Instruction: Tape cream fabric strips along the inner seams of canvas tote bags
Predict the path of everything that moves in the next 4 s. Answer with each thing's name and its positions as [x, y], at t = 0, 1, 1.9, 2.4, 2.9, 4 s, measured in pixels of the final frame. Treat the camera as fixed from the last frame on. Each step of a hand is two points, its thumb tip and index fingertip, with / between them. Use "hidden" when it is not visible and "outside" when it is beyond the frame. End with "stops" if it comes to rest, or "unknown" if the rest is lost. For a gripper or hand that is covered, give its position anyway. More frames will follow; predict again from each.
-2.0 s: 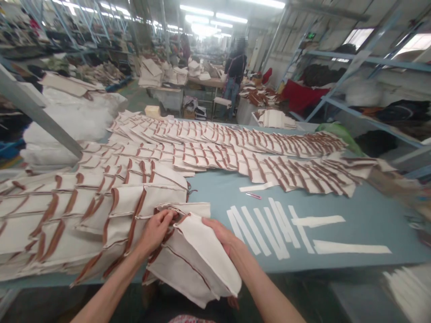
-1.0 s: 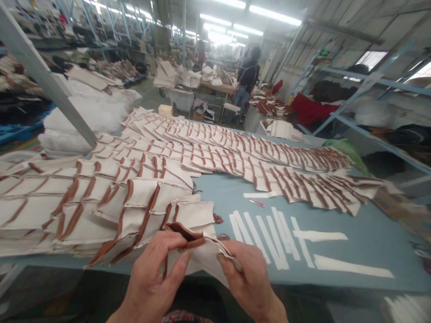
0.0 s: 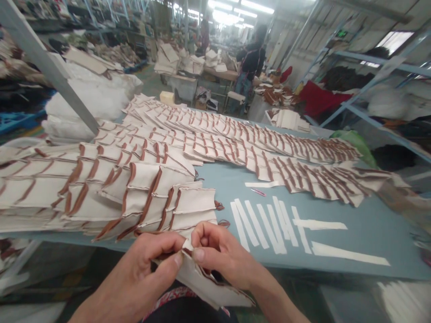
cream canvas bag with brown trim: [199, 278] [197, 255] [196, 247] [190, 272] [187, 279] [163, 278]
left hand: [186, 252]/[185, 277] [189, 239]/[187, 260] [193, 239]/[193, 256] [189, 240]/[182, 261] [193, 242]/[187, 265] [182, 274]/[174, 294]
right hand: [184, 257]/[196, 251] [193, 249]/[197, 243] [202, 247]/[203, 243] [199, 248]/[197, 262] [193, 267]/[205, 287] [166, 296]/[190, 281]

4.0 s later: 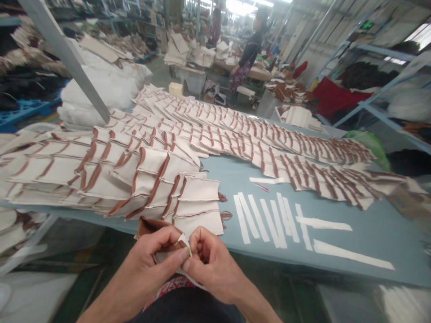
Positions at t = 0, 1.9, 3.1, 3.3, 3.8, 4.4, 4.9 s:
cream canvas bag with brown trim: [168, 249] hidden [214, 239] [209, 248] [193, 263] [189, 257] [194, 267]
cream fabric strip: [242, 220] [241, 225] [232, 228] [226, 236] [201, 233] [204, 231] [211, 239]
right hand: [172, 263]/[193, 255] [232, 207]/[233, 205] [234, 219]/[230, 229] [228, 215]/[223, 233] [207, 243]/[210, 232] [202, 239]/[205, 232] [214, 228]/[209, 241]

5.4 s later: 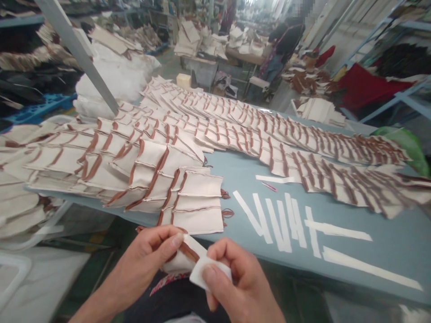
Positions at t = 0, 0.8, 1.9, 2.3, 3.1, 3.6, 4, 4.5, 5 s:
cream canvas bag with brown trim: [181, 256] [184, 243] [184, 249] [190, 265] [181, 270] [174, 273] [173, 274] [171, 274] [177, 271]
cream fabric strip: [207, 273] [194, 229] [199, 233] [199, 241] [190, 249] [191, 252] [186, 258] [182, 259] [187, 252]
left hand: [187, 235]/[181, 258] [193, 219]/[190, 241] [193, 219]/[185, 240] [190, 226]/[186, 246] [179, 241]/[178, 258] [183, 241]/[178, 265] [182, 243]/[174, 270] [182, 241]/[172, 269] [184, 234]/[169, 261]
right hand: [198, 261]/[201, 274] [200, 230]/[199, 241] [195, 230]/[200, 242] [195, 231]/[204, 244] [189, 242]/[197, 254] [184, 248]/[191, 257] [183, 249]/[190, 259] [186, 243]/[192, 258] [188, 235]/[194, 248]

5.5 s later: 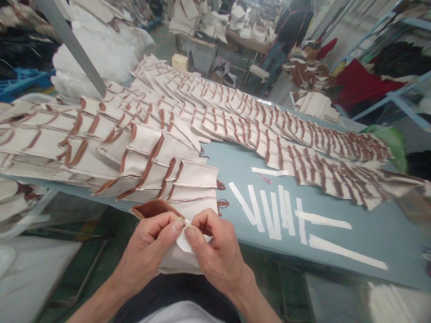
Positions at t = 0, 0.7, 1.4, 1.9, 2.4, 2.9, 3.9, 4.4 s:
cream canvas bag with brown trim: [175, 251] [169, 236] [182, 238] [179, 251] [183, 254] [183, 246] [178, 245] [176, 234]
cream fabric strip: [185, 239] [185, 245] [258, 288] [198, 240] [192, 228] [192, 220] [187, 216] [193, 215]
left hand: [185, 222]/[174, 248] [179, 225]/[179, 244] [176, 223]/[176, 244] [190, 220]/[180, 245] [190, 216]/[177, 240] [187, 210]/[180, 233] [187, 209]/[175, 233] [184, 208]/[175, 231]
right hand: [187, 227]/[194, 238] [179, 236]/[196, 251] [223, 277]/[221, 291] [194, 233]/[200, 252] [193, 229]/[198, 238] [192, 222]/[199, 231] [192, 224]/[192, 226] [190, 216]/[197, 217]

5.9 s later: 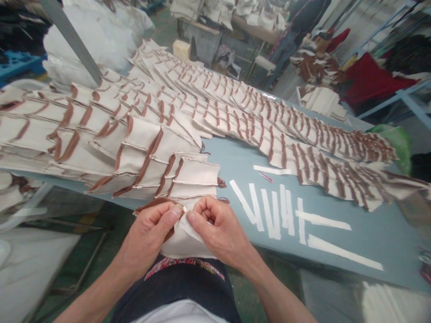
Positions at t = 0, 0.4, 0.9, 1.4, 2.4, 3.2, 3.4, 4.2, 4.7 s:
cream canvas bag with brown trim: [181, 238] [177, 243] [174, 246] [168, 253] [179, 253] [175, 293] [176, 296] [180, 271] [184, 266]
cream fabric strip: [188, 226] [187, 231] [185, 239] [182, 258] [181, 287] [149, 322] outside [178, 306] [184, 297]
left hand: [183, 207]/[176, 229] [184, 221]/[181, 228] [181, 221]/[176, 234] [177, 225]/[165, 233] [176, 237]/[166, 250] [163, 267]/[130, 288] [162, 266]/[131, 290] [155, 232]/[161, 265] [165, 236]/[159, 269]
right hand: [187, 215]/[197, 223] [184, 217]/[193, 225] [181, 218]/[189, 229] [171, 231]/[177, 234] [188, 242]/[173, 217] [172, 271]/[186, 279] [168, 271]/[184, 282] [153, 271]/[190, 256] [173, 252]/[192, 259]

